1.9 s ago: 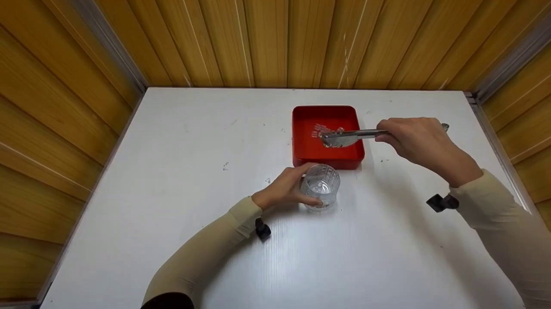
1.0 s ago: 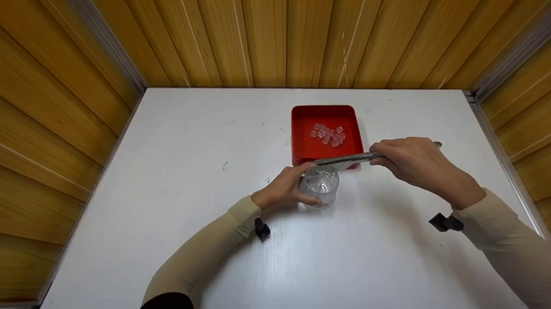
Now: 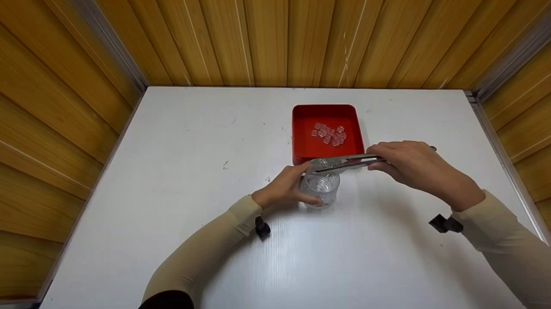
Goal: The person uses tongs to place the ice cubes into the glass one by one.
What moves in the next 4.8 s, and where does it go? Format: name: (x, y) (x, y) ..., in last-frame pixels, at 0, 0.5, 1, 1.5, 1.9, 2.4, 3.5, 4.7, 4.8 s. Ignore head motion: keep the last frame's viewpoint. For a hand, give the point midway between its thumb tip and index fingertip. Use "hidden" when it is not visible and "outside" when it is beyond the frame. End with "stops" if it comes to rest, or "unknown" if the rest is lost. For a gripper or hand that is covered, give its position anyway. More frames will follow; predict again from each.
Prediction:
metal tongs: (355, 160) (355, 161) (356, 153) (358, 133) (353, 122) (348, 114) (339, 113) stops
right hand: (374, 169) (373, 169) (374, 161) (375, 141) (369, 132) (363, 125) (353, 121) (348, 120) (348, 119)

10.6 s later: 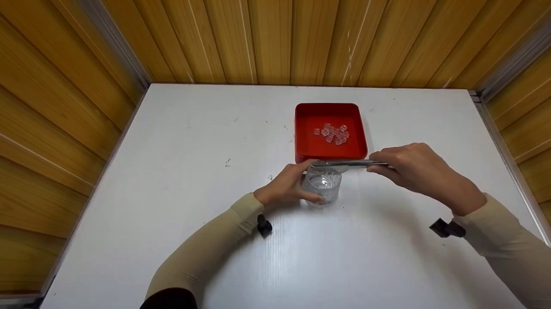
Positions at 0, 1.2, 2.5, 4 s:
metal tongs: (355, 163) (353, 158) (348, 132) (341, 122)
right hand: (374, 172) (373, 167) (365, 142) (355, 127)

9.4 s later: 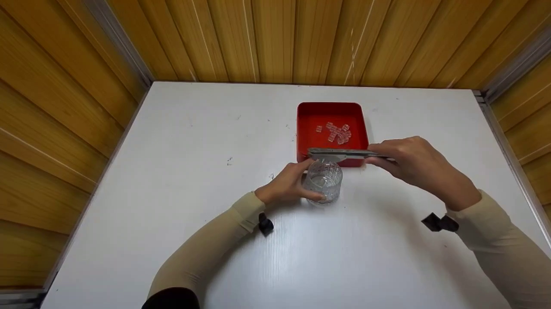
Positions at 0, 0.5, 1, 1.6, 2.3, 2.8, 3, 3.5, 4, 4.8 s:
metal tongs: (352, 154) (352, 161) (352, 164) (351, 167) (351, 168) (352, 167) (354, 162) (358, 148) (358, 142) (357, 133)
clear ice cube: (325, 161) (324, 169) (324, 171) (324, 173) hidden hidden hidden hidden hidden hidden
right hand: (370, 163) (371, 172) (370, 173) (368, 176) (368, 177) (369, 177) (372, 173) (376, 160) (378, 152) (378, 144)

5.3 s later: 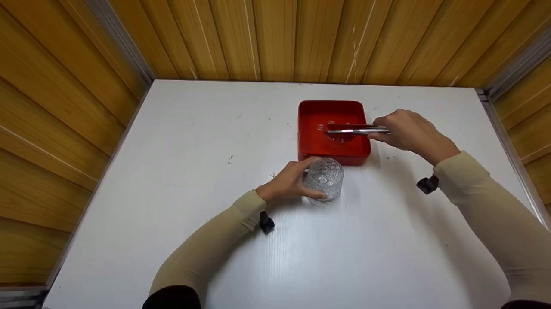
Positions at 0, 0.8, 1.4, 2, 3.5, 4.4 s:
right hand: (377, 141) (375, 141) (370, 140) (365, 138) stops

